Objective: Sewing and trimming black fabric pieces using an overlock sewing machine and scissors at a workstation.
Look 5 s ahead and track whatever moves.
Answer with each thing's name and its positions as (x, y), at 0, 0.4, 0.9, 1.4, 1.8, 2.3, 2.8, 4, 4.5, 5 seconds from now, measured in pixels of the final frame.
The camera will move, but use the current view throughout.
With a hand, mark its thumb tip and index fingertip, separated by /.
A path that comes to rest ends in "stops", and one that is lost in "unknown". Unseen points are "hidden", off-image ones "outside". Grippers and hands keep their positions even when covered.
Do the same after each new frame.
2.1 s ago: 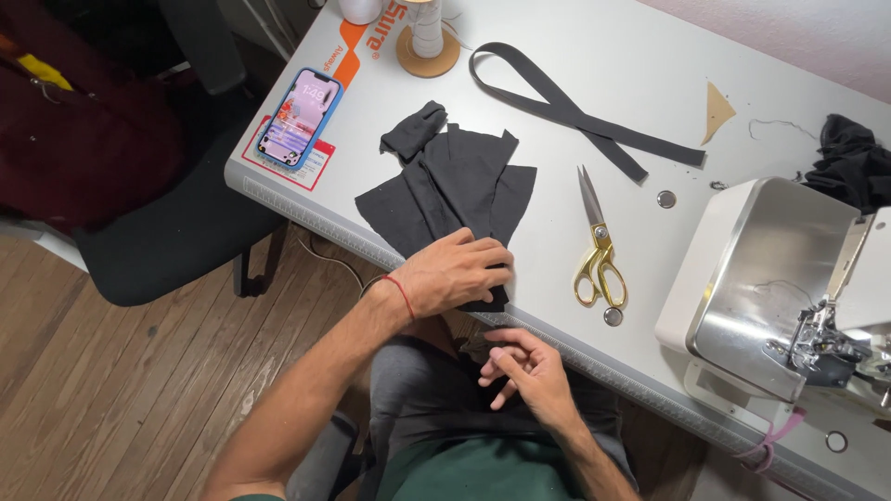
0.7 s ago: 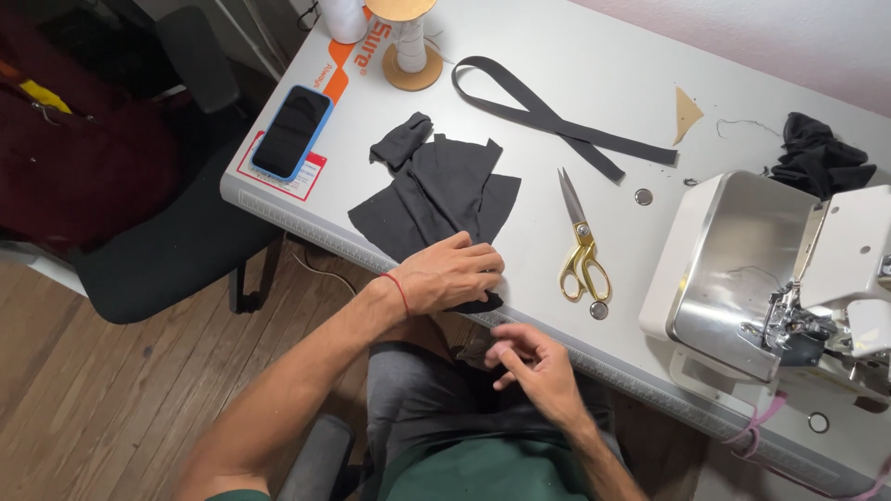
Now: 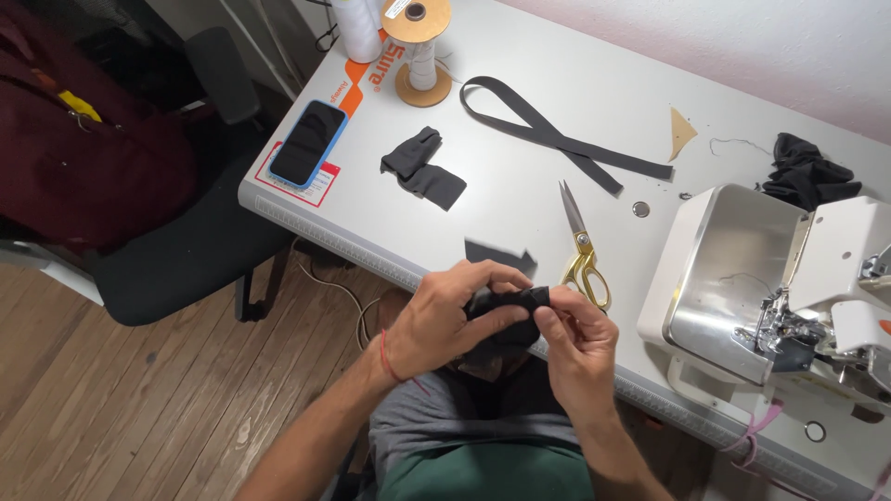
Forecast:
large black fabric piece: (501, 309) (524, 399) (547, 463) outside outside outside outside outside (761, 385) (705, 367)
left hand: (524, 314)/(527, 284) (532, 375)/(531, 358) (547, 463)/(536, 457) (581, 494)/(562, 480) (598, 491)/(569, 475) (598, 493)/(591, 463) (613, 488)/(605, 475) (723, 494)/(724, 484) (865, 378)/(874, 367) (771, 350)/(770, 338)
right hand: (546, 311)/(536, 306) (561, 360)/(549, 361) (567, 414)/(558, 414) (579, 456)/(571, 457) (586, 464)/(570, 463) (592, 498)/(586, 477) outside/(636, 477) outside (774, 389)/(787, 388) (735, 374)/(755, 363)

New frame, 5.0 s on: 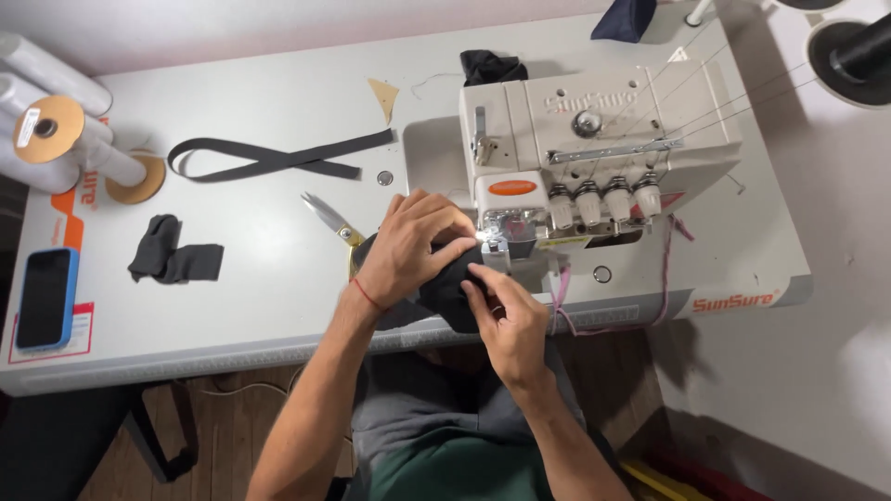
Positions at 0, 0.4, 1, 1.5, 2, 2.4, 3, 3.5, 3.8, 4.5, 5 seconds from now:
large black fabric piece: (439, 289) (450, 287) (452, 280) (428, 244) (425, 240) (427, 238) (427, 234) (420, 232) (417, 233) (429, 250) (429, 252)
left hand: (477, 244)/(469, 235) (470, 250)/(469, 253) (463, 252)/(470, 250) (477, 258)/(480, 248) (484, 250)/(487, 241) (485, 243)/(488, 231) (482, 234)/(486, 222) (477, 229)/(480, 218) (476, 228)/(480, 216) (495, 301)/(491, 286) (468, 285)/(477, 274)
right hand: (466, 280)/(472, 261) (468, 283)/(475, 259) (471, 283)/(481, 255) (477, 286)/(489, 257) (485, 280)/(495, 251) (490, 275)/(501, 252) (493, 265)/(496, 249) (492, 255)/(494, 243) (492, 256)/(496, 243) (512, 297)/(515, 285) (501, 302)/(504, 284)

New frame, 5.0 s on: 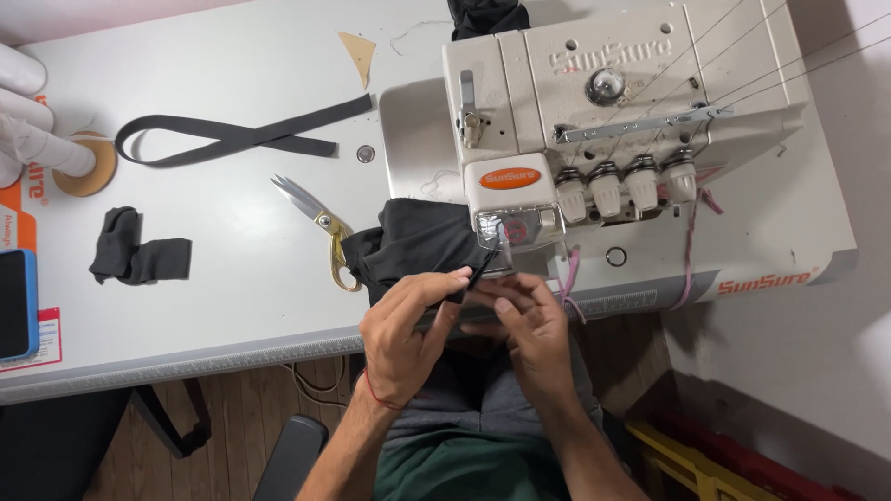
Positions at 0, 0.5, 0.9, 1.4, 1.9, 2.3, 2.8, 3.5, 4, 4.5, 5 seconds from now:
large black fabric piece: (415, 250) (425, 253) (427, 254) (426, 256) (426, 253) (427, 257) (431, 262) stops
left hand: (460, 291)/(470, 281) (454, 299)/(460, 281) (449, 302)/(442, 274) (487, 307)/(485, 283) (493, 303)/(492, 282) (486, 311)/(492, 300) (488, 325)/(493, 324) (504, 334)/(511, 324) (498, 329)/(511, 320) (490, 337)/(507, 322) (482, 278)/(476, 261)
right hand: (501, 301)/(504, 279) (505, 295)/(494, 282) (504, 310)/(502, 300) (503, 305)/(497, 290) (514, 307)/(494, 292) (503, 308)/(499, 297) (505, 327)/(505, 318) (513, 331)/(509, 324) (517, 328)/(504, 323) (506, 330)/(495, 324) (506, 318)/(501, 318)

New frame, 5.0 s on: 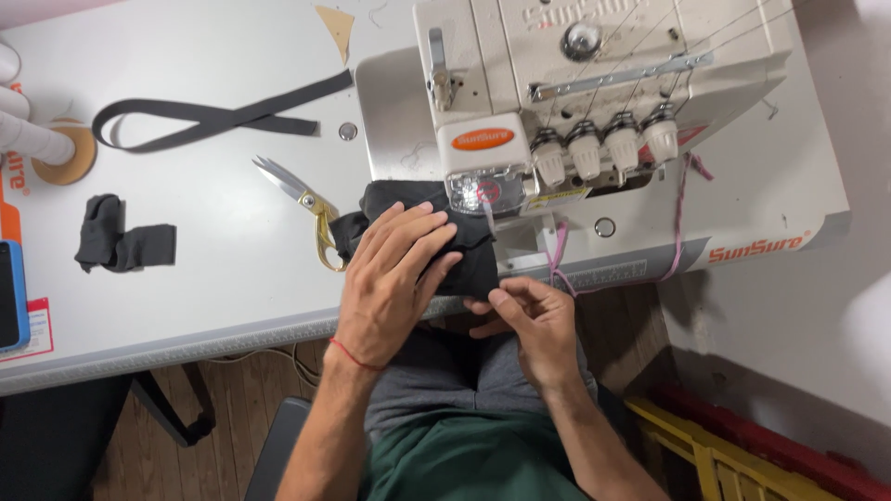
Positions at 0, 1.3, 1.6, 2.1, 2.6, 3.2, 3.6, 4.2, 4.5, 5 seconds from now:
large black fabric piece: (418, 239) (420, 242) (419, 244) (413, 243) (415, 234) (417, 230) (416, 228) (417, 218) (419, 213) (418, 205)
left hand: (463, 249)/(457, 232) (476, 239)/(471, 235) (478, 229)/(464, 213) (472, 230)/(462, 208) (472, 226)/(461, 207) (473, 221)/(461, 201) (471, 215)/(459, 193) (472, 201)/(453, 180) (475, 211)/(457, 168) (479, 205)/(458, 157)
right hand: (493, 292)/(489, 293) (482, 295)/(481, 301) (485, 300)/(484, 305) (485, 302)/(481, 303) (489, 296)/(486, 301) (488, 295)/(488, 304) (490, 287)/(489, 296) (489, 275)/(487, 283) (489, 268)/(488, 276) (486, 259)/(485, 267)

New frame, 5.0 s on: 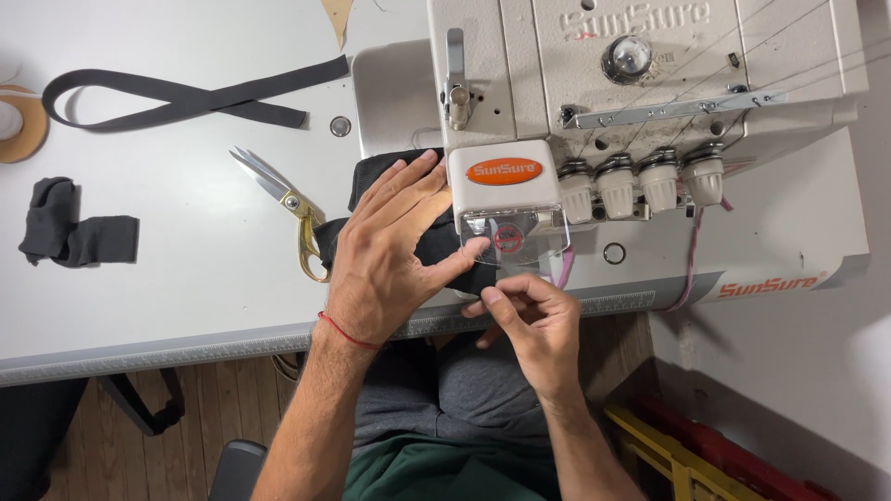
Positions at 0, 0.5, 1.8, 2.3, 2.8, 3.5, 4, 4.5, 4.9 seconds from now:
large black fabric piece: (415, 230) (417, 221) (415, 205) (413, 196) (411, 189) (412, 178) (408, 162) (397, 148) (389, 138)
gold-handled scissors: (298, 207) (298, 207) (298, 207) (298, 207) (298, 207) (298, 207) (298, 207) (298, 207) (221, 230)
left hand: (484, 238)/(465, 182) (488, 246)/(462, 169) (479, 236)/(466, 136) (475, 227)/(462, 123) (466, 212)/(453, 110) (458, 200)/(438, 93) (446, 188)/(418, 83) (438, 167)/(401, 62) (426, 154)/(386, 49)
right hand: (487, 293)/(484, 301) (489, 279)/(486, 292) (484, 276)/(484, 250) (483, 270)/(484, 241) (478, 279)/(494, 244) (508, 281)/(527, 255) (502, 305)/(515, 286) (317, 325)/(302, 301) (288, 338)/(285, 343)

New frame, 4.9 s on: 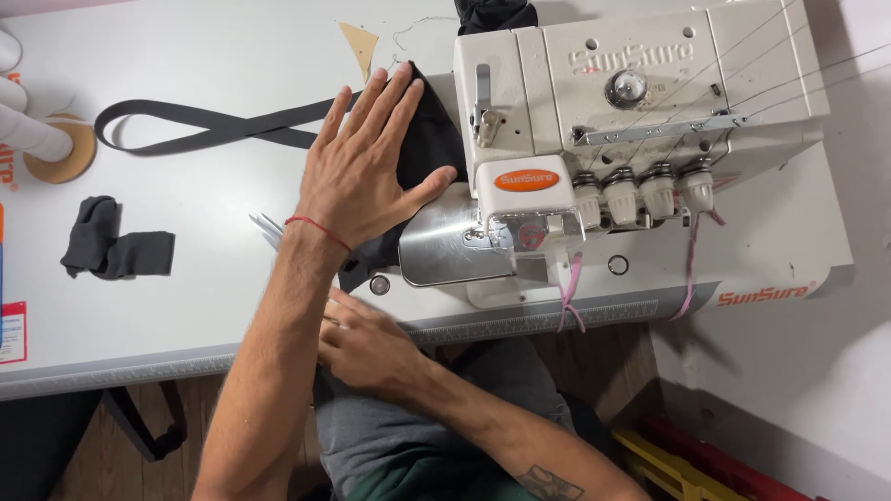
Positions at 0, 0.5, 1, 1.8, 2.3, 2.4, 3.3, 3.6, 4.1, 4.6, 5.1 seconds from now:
large black fabric piece: (418, 156) (399, 179) (386, 211) (366, 238) (348, 251) (349, 250) (370, 250) (367, 229) (212, 233) outside (83, 395)
gold-handled scissors: (273, 232) (305, 286) (306, 337) (333, 378) (272, 311) (284, 298) (447, 294) (447, 259) (388, 280) (290, 272) (210, 320)
left hand: (450, 170)/(417, 80) (418, 169)/(377, 104) (364, 153)/(373, 128) (296, 204)/(295, 205) (285, 245)/(280, 246) (281, 242)/(281, 244) (436, 191)/(421, 187) (432, 194)/(423, 197) (218, 195)/(211, 193) outside outside
right hand: (317, 340)/(313, 345) (336, 317)/(327, 307) (367, 315)/(344, 309) (413, 411)/(367, 413) (329, 360)/(327, 358) (329, 349)/(331, 349) (491, 352)/(465, 379) (481, 318)/(464, 342) (408, 349)/(405, 317) (321, 316)/(326, 294) (251, 412)/(257, 393)

